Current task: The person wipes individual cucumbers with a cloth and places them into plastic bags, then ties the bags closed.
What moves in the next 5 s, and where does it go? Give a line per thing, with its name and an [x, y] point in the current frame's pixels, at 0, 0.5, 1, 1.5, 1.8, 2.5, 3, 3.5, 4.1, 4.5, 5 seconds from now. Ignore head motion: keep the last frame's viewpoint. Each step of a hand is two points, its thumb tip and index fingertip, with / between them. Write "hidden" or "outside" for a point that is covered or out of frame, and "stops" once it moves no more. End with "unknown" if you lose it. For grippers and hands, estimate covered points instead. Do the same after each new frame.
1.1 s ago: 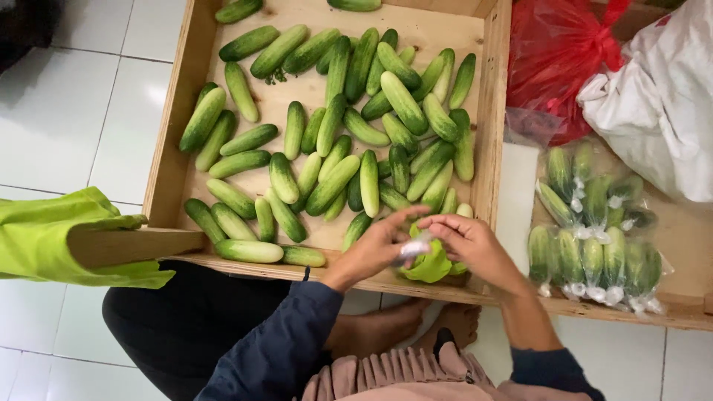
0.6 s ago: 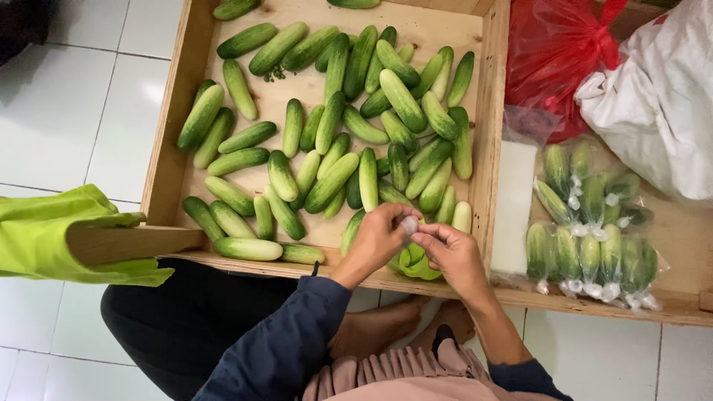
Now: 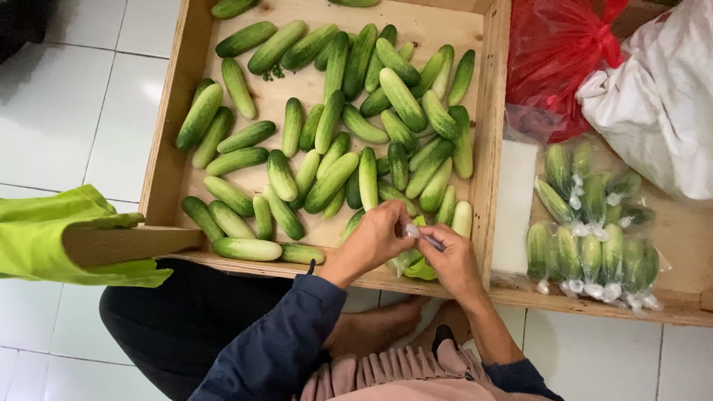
cucumber in clear plastic bag: [408, 243] [409, 242] [410, 242] [408, 237] [411, 236] [418, 243] [428, 243] [429, 236] [457, 242] [519, 250] [572, 237]
left hand: [413, 237]/[405, 227] [417, 234]/[412, 230] [416, 229]/[410, 230] [408, 221]/[408, 222] [416, 228]/[416, 225] [422, 232]/[421, 219] [430, 233]/[436, 218] [440, 254]/[448, 211] [473, 248]/[478, 219] [521, 257]/[518, 241] [565, 221]/[554, 210]
right hand: [417, 240]/[415, 232] [414, 235]/[418, 228] [421, 235]/[436, 210] [423, 239]/[446, 199] [421, 236]/[446, 195] [425, 229]/[430, 224] [443, 226]/[447, 223] [446, 234]/[442, 210] [488, 225]/[479, 223] [571, 252]/[566, 250] [609, 283]/[602, 280]

